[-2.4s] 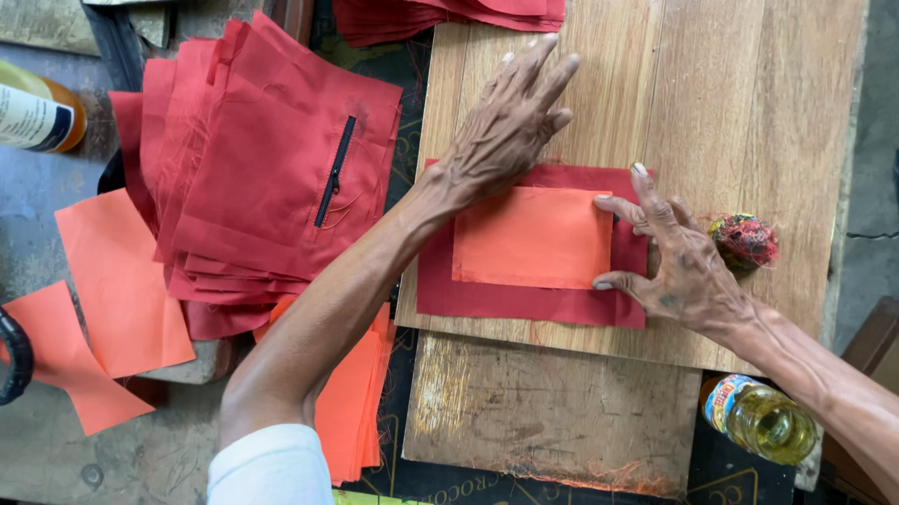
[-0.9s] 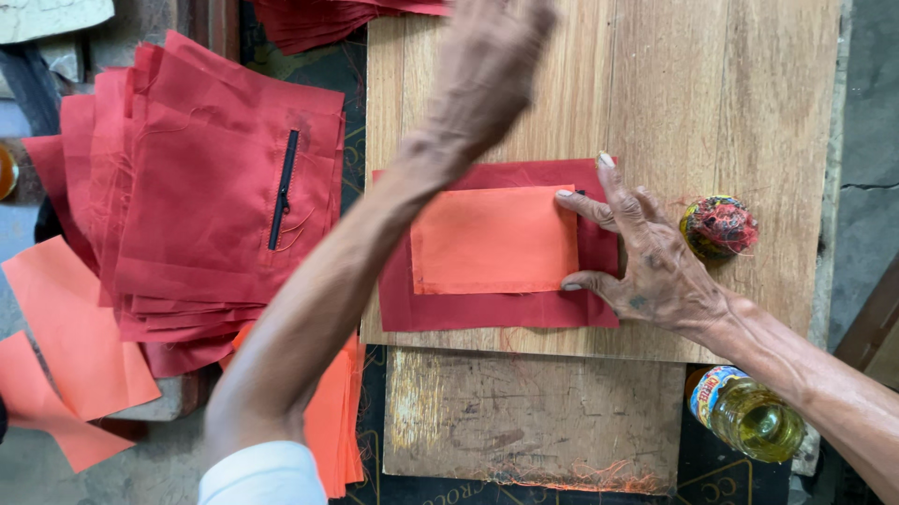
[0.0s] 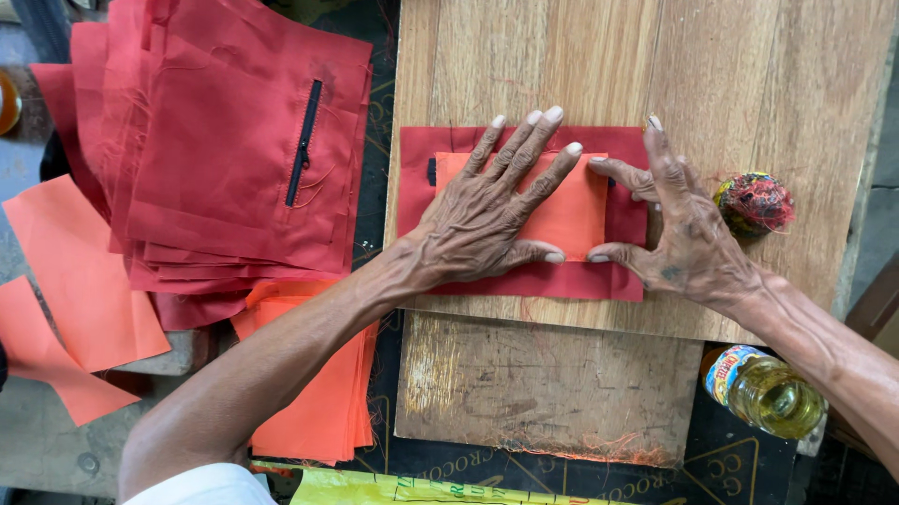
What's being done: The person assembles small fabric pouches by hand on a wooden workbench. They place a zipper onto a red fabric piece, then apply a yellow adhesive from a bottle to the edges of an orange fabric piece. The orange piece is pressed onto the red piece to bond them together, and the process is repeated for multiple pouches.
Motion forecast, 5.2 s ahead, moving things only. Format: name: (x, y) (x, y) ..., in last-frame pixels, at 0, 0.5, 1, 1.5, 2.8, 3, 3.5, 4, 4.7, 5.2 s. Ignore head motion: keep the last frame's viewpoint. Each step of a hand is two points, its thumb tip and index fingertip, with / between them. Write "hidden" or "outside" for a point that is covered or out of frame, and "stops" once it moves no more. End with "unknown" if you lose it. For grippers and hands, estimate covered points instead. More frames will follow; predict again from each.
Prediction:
left hand: (563, 260)/(576, 146) (557, 264)/(575, 163) (553, 260)/(562, 156) (559, 262)/(570, 151) (557, 257)/(567, 146) (559, 254)/(569, 143) (556, 255)/(574, 150) (467, 110)/(499, 48) (434, 122)/(427, 113) (457, 120)/(447, 92)
right hand: (595, 260)/(657, 125) (620, 244)/(684, 99) (666, 65)/(743, 1) (659, 146)/(725, 90) (704, 45)/outside (631, 140)/(684, 77) (577, 220)/(668, 94) (574, 258)/(661, 118) (571, 256)/(668, 113) (572, 254)/(669, 110)

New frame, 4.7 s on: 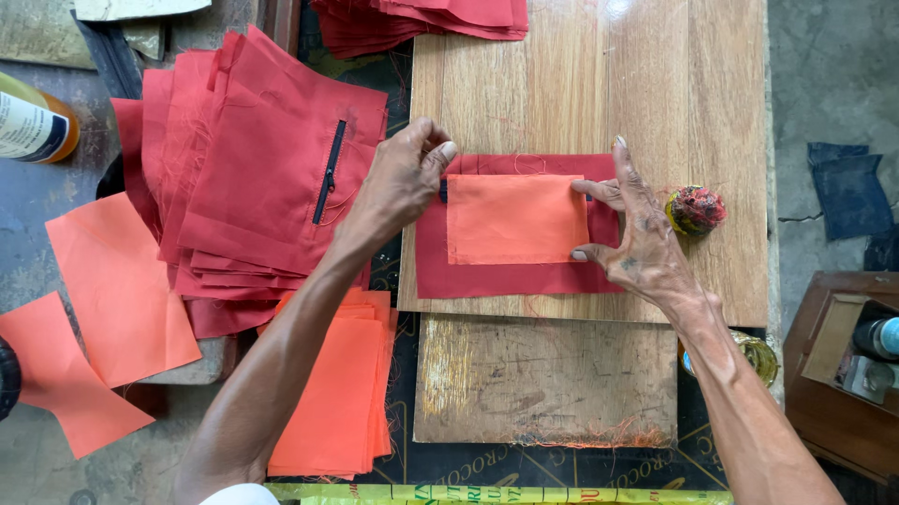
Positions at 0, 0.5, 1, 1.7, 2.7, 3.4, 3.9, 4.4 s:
red fabric panel with glued orange patch: (517, 223) (517, 223) (599, 17) outside stops
red fabric panel with black zipper: (285, 159) (285, 159) (285, 159) (285, 159) (275, 150) (285, 137) (450, 328) (512, 342)
left hand: (454, 160)/(445, 155) (471, 158)/(460, 140) (489, 20)/outside (485, 101)/(489, 18) (318, 154)/(310, 160) (266, 136)/(279, 142) (436, 318)/(444, 308) (437, 188)/(480, 212)
right hand: (569, 260)/(627, 140) (569, 258)/(628, 138) (626, 261)/(683, 190) (643, 277)/(694, 207) (576, 293)/(600, 231) (543, 304)/(580, 235) (495, 320)/(427, 343) (577, 260)/(550, 151)

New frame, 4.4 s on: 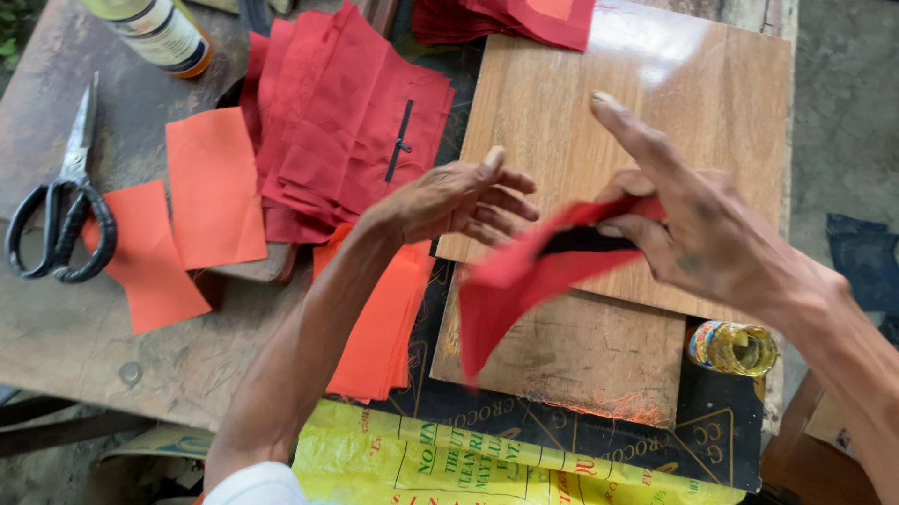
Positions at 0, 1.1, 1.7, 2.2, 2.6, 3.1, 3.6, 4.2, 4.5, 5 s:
red fabric panel with black zipper: (548, 267) (546, 194) (567, 182) stops
orange fabric rectangle: (372, 320) (372, 320) (372, 320) (372, 320) (372, 320) (359, 312) (389, 404) (599, 363) (602, 364) (660, 398)
left hand: (497, 159)/(527, 194) (539, 216)/(529, 195) (496, 180)/(503, 167) (521, 228)/(510, 202) (391, 295)/(399, 286) (360, 324)/(354, 324) (403, 370)/(403, 369) (539, 291)/(552, 263) (587, 342)/(596, 300) (621, 375)/(663, 349)
right hand: (610, 228)/(604, 113) (607, 170)/(628, 125) (671, 174)/(699, 140) (562, 325)/(594, 260) (564, 294)/(592, 246) (552, 310)/(584, 269) (549, 351)/(620, 282) (622, 376)/(701, 328) (714, 393)/(770, 349) (779, 384)/(735, 338)

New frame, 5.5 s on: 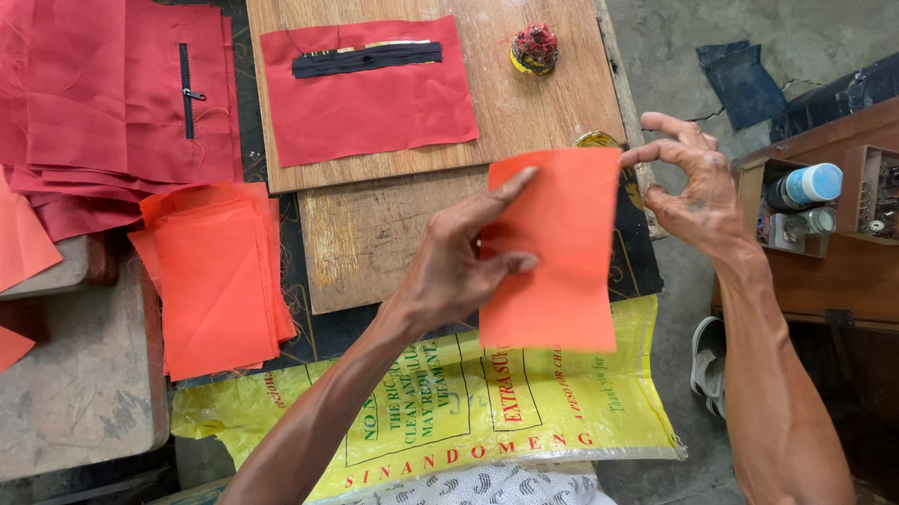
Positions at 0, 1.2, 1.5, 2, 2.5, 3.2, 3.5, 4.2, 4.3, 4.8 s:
orange fabric rectangle: (552, 250) (519, 216) (516, 214) (518, 212) (517, 213) (514, 212) (515, 214) (522, 218) (522, 220) (563, 236)
left hand: (531, 271)/(527, 170) (510, 228)/(510, 154) (506, 225)/(505, 151) (505, 231)/(512, 148) (506, 231)/(511, 149) (505, 228)/(510, 149) (505, 229)/(510, 149) (492, 175)/(526, 169) (492, 180)/(525, 173) (515, 255)/(576, 231)
right hand: (652, 193)/(626, 165) (663, 208)/(635, 173) (710, 229)/(696, 218) (565, 353)/(565, 270) (539, 347)/(539, 268) (529, 348)/(489, 280) (543, 343)/(498, 282) (702, 205)/(658, 189) (673, 194)/(635, 188) (653, 167)/(622, 181)

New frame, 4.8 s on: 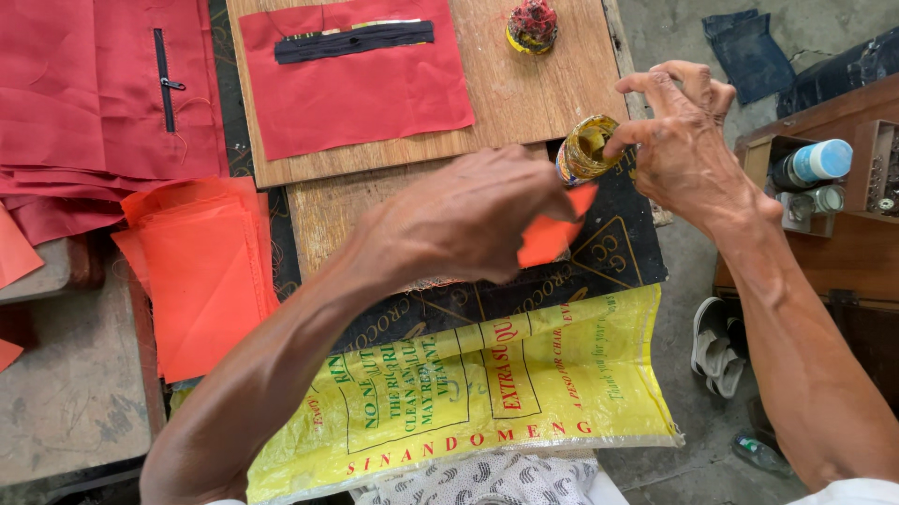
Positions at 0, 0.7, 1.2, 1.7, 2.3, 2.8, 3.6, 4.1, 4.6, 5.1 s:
orange fabric rectangle: (548, 227) (465, 228) (460, 233) stops
left hand: (498, 246)/(563, 219) (425, 253)/(409, 206) (423, 259)/(413, 217) (421, 261)/(412, 220) (402, 247)/(399, 211) (402, 246)/(397, 207) (405, 247)/(397, 205) (403, 245)/(397, 205) (402, 245)/(395, 203) (426, 231)/(406, 172)
right hand: (647, 146)/(613, 163) (701, 212)/(663, 185) (524, 341)/(540, 259) (520, 350)/(533, 265) (492, 368)/(492, 276) (465, 372)/(468, 287) (454, 383)/(427, 300) (451, 376)/(418, 297) (497, 358)/(458, 284) (588, 328)/(543, 266)

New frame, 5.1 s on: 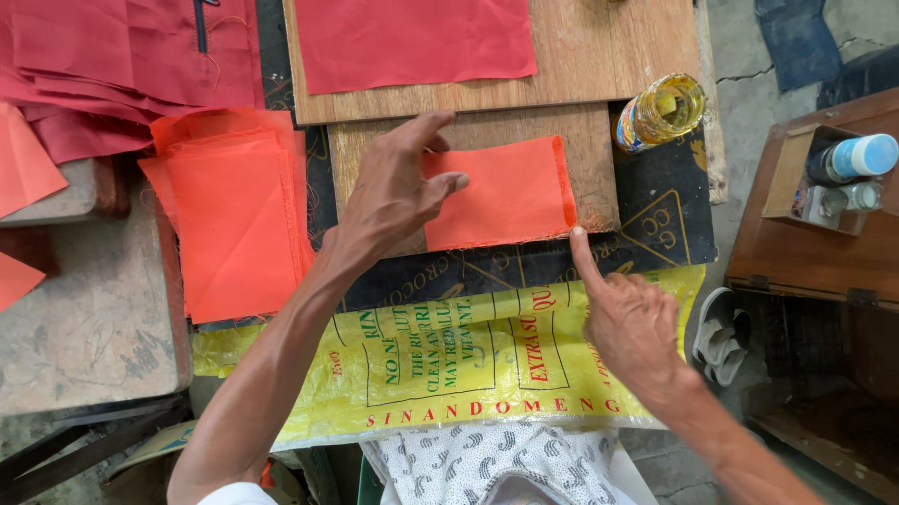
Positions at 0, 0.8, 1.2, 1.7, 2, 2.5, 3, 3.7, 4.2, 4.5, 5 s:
orange fabric rectangle: (497, 194) (516, 179) (503, 189) (515, 200) (655, 199) (580, 144) (572, 148) stops
left hand: (464, 181)/(448, 115) (516, 158)/(512, 141) (482, 178)/(519, 181) (496, 198)/(507, 207) (569, 236)/(631, 233) (542, 175)/(543, 101) (537, 172)/(541, 96) (533, 173)/(540, 104) (532, 172)/(540, 104) (541, 156)/(524, 73) (566, 121)/(563, 36)
right hand: (617, 298)/(579, 230) (696, 147)/(649, 117) (733, 143)/(698, 104) (720, 167)/(682, 125) (893, 144)/(890, 110) (689, 244)/(677, 221) (605, 300)/(613, 212) (554, 305)/(532, 220) (644, 271)/(622, 201) (701, 256)/(675, 220) (689, 163)/(647, 123)

